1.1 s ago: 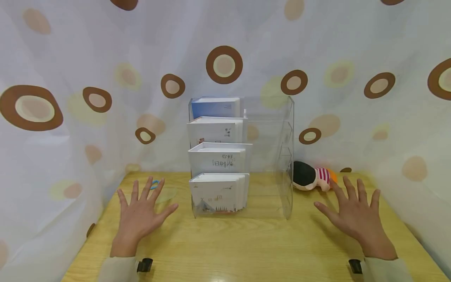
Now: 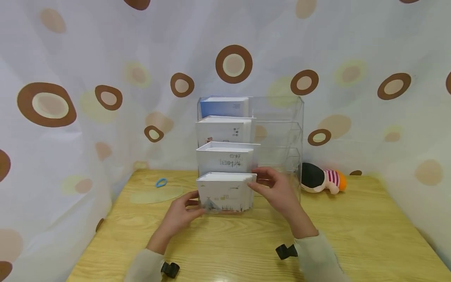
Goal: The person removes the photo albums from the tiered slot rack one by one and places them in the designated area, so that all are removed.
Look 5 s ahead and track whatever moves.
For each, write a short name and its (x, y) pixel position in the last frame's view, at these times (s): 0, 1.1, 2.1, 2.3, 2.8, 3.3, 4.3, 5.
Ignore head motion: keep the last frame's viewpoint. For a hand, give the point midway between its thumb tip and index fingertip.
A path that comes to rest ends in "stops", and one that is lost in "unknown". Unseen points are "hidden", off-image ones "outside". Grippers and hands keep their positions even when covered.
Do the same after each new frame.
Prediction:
white photo album with teepee illustration: (224, 195) (226, 195) (227, 188) (226, 186) (227, 191) (228, 203) (223, 236) (217, 250)
right hand: (255, 176) (246, 179) (250, 172) (249, 169) (252, 173) (253, 181) (244, 203) (235, 216)

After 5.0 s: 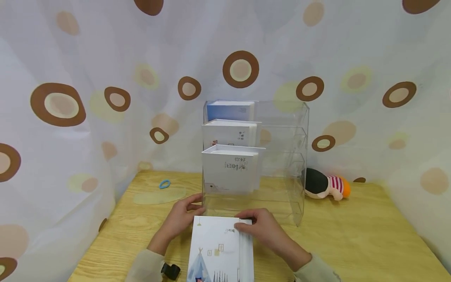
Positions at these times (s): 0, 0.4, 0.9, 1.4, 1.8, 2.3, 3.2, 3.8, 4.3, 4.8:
right hand: (239, 220) (238, 226) (238, 228) (239, 229) (239, 229) (239, 229) (249, 196) (263, 171) (264, 163) (257, 156)

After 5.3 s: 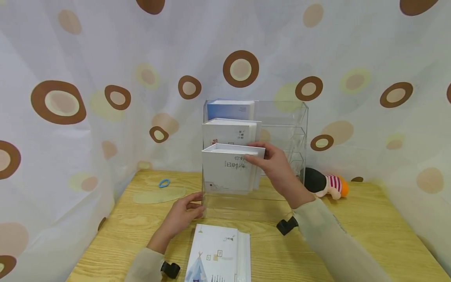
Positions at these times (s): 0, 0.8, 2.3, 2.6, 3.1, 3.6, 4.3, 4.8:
white photo album with Chinese lettering: (231, 172) (231, 171) (232, 166) (233, 166) (241, 167) (247, 172) (264, 195) (279, 211)
right hand: (251, 151) (249, 151) (250, 145) (251, 145) (259, 145) (266, 148) (282, 168) (298, 183)

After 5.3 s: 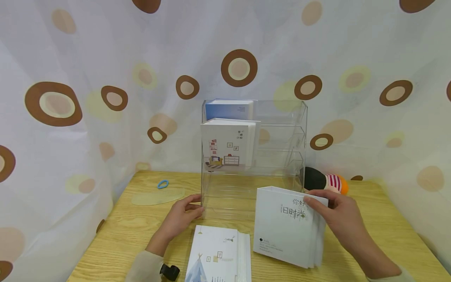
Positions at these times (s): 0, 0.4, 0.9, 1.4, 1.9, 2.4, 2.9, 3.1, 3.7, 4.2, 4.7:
white photo album with Chinese lettering: (289, 228) (292, 239) (290, 251) (285, 254) (282, 257) (279, 259) stops
right hand: (307, 194) (309, 203) (303, 209) (296, 216) (292, 222) (288, 226) stops

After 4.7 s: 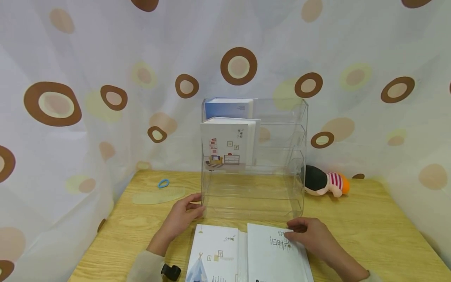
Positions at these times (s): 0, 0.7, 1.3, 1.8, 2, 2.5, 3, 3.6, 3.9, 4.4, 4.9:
right hand: (288, 226) (283, 211) (274, 183) (271, 170) (270, 165) (265, 150) (261, 139) (253, 125) (249, 124) (247, 123) (246, 124)

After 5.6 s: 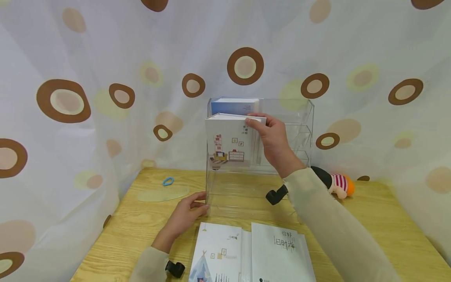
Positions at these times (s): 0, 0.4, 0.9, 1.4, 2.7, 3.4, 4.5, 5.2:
white photo album with living room illustration: (235, 143) (234, 141) (236, 137) (241, 137) (271, 153) (301, 183) (351, 230) (360, 254)
right hand: (251, 120) (251, 118) (252, 115) (258, 115) (293, 131) (322, 159) (367, 199) (372, 215)

